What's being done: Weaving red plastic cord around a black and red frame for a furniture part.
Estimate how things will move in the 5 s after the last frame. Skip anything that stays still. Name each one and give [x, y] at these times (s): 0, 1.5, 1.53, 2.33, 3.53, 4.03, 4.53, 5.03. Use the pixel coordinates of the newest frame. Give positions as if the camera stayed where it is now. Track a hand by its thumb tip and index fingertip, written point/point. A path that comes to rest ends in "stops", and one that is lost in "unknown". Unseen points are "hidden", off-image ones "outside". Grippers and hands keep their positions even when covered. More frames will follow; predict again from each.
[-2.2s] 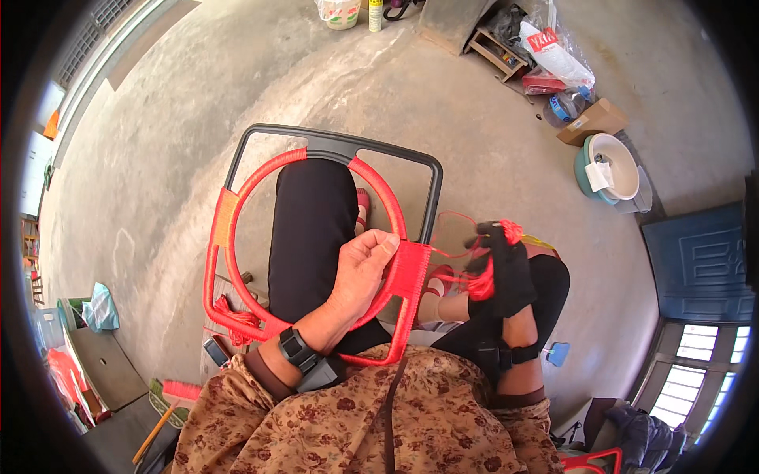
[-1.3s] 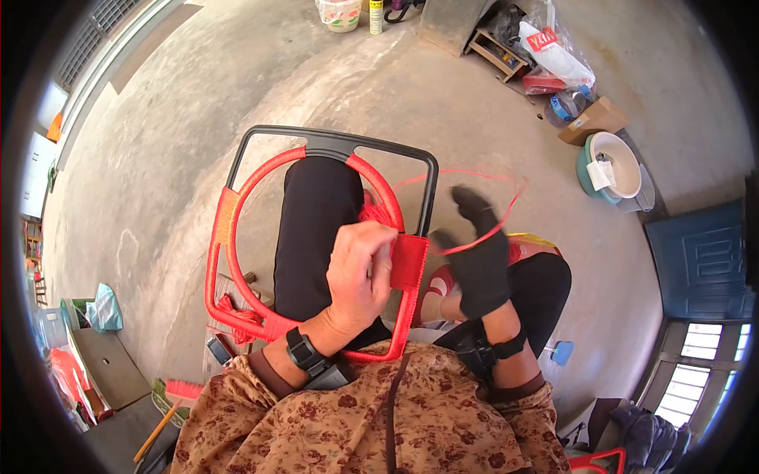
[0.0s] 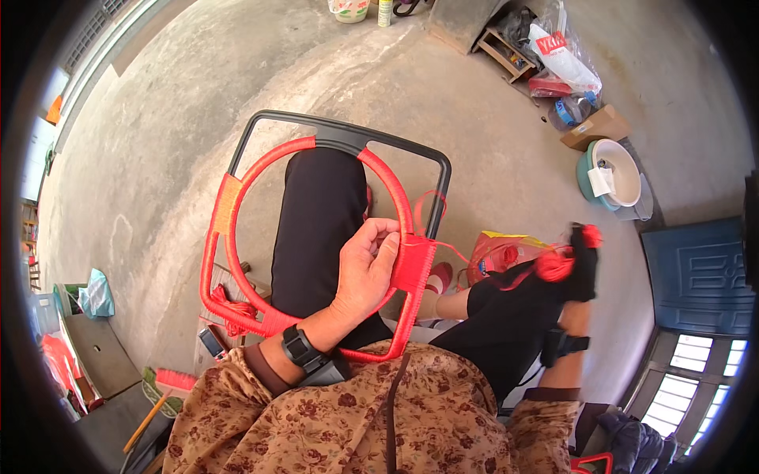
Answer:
bundle of red plastic cord: [562, 258] [456, 258] [455, 258] [456, 259] [451, 256] [451, 256] [474, 268] [521, 252]
right hand: [568, 232]/[567, 228] [433, 249]/[431, 250] [433, 248]/[432, 249] [435, 250]/[433, 252] [428, 247]/[427, 251] [430, 245]/[430, 247] [498, 240]/[489, 238] [517, 229]/[512, 226]

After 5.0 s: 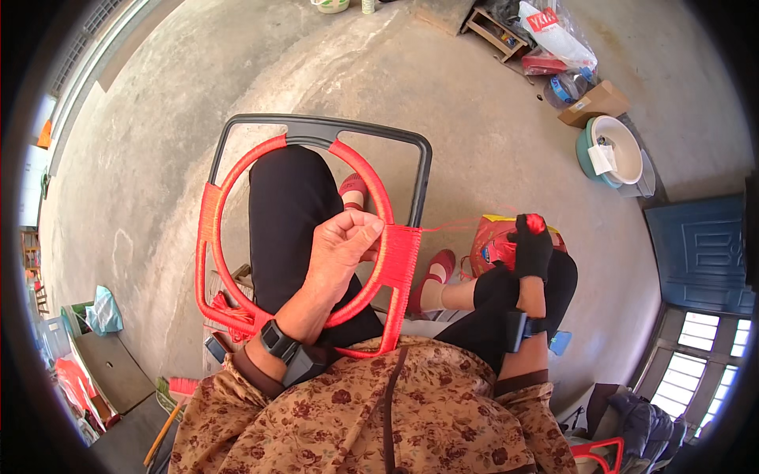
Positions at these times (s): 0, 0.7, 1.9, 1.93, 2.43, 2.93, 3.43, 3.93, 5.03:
black and red chair frame: [311, 232] [314, 231] [264, 256] [266, 256] [301, 248] [308, 235] stops
bundle of red plastic cord: [519, 237] [460, 245] [446, 253] [446, 251] [477, 232] [478, 213] [422, 155] [407, 191] [436, 219]
left hand: [377, 223]/[380, 227] [386, 222]/[413, 232] [211, 273]/[281, 252] [217, 275]/[284, 254] [378, 238]/[393, 234] [394, 221]/[406, 224] [403, 216]/[398, 198] [411, 220]/[417, 217] [405, 229]/[402, 207]
right hand: [513, 214]/[508, 210] [480, 208]/[473, 214] [447, 255]/[448, 234] [448, 255]/[448, 234] [479, 236]/[484, 217] [484, 224]/[489, 203] [410, 201]/[399, 180] [436, 228]/[433, 218] [435, 192]/[419, 186]

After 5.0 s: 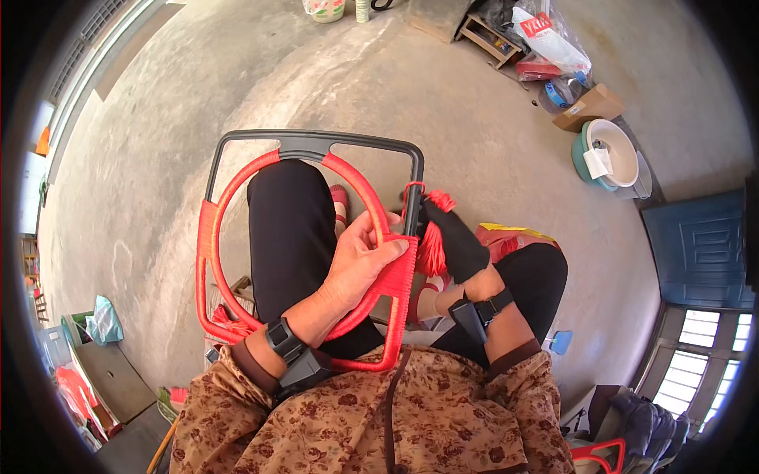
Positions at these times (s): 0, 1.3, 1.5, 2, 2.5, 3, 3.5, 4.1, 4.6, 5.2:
bundle of red plastic cord: [433, 231] [476, 264] [441, 315] [404, 195] [417, 199] [570, 285] [441, 270] [467, 251] [495, 237] [395, 176]
left hand: [403, 243]/[399, 221] [404, 237]/[396, 225] [402, 239]/[393, 226] [406, 233]/[401, 232] [409, 241]/[410, 238] [397, 230]/[399, 233] [399, 231]/[399, 226] [400, 232]/[405, 236] [406, 241]/[406, 243] [402, 231]/[408, 226]
right hand: [431, 204]/[415, 198] [465, 250]/[458, 241] [445, 302]/[437, 289] [414, 199]/[401, 191] [416, 178]/[410, 167] [529, 269]/[517, 255] [445, 240]/[434, 234] [480, 212]/[477, 226] [492, 208]/[496, 198] [438, 201]/[442, 186]

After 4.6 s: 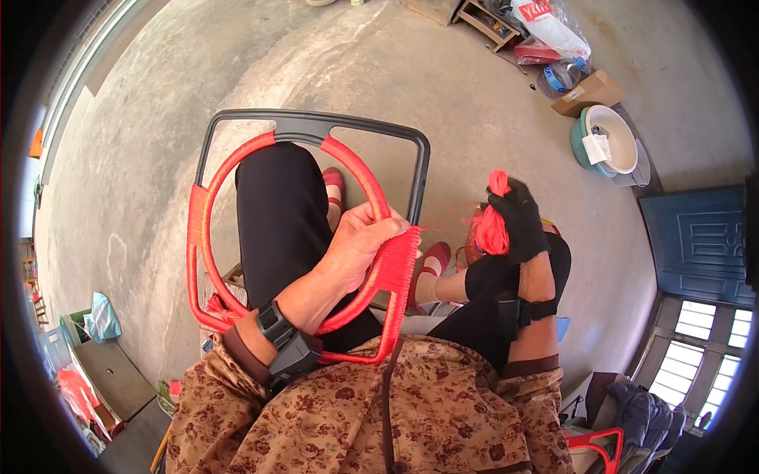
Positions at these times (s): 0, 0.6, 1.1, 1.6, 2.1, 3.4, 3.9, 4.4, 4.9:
bundle of red plastic cord: [493, 219] [390, 155] [442, 190] [558, 250] [464, 256] [416, 292] [392, 179] [471, 219] [504, 239]
left hand: [402, 222]/[403, 225] [398, 212]/[405, 208] [400, 212]/[405, 215] [401, 223]/[400, 227] [395, 215]/[397, 207] [397, 209]/[388, 198] [393, 212]/[396, 201] [393, 210]/[396, 213] [397, 209]/[400, 216]
right hand: [491, 190]/[495, 179] [436, 180]/[439, 165] [456, 205]/[448, 197] [532, 223]/[534, 209] [446, 234]/[431, 225] [388, 261]/[378, 258] [389, 202]/[409, 154] [494, 218]/[489, 193] [477, 245]/[470, 218]

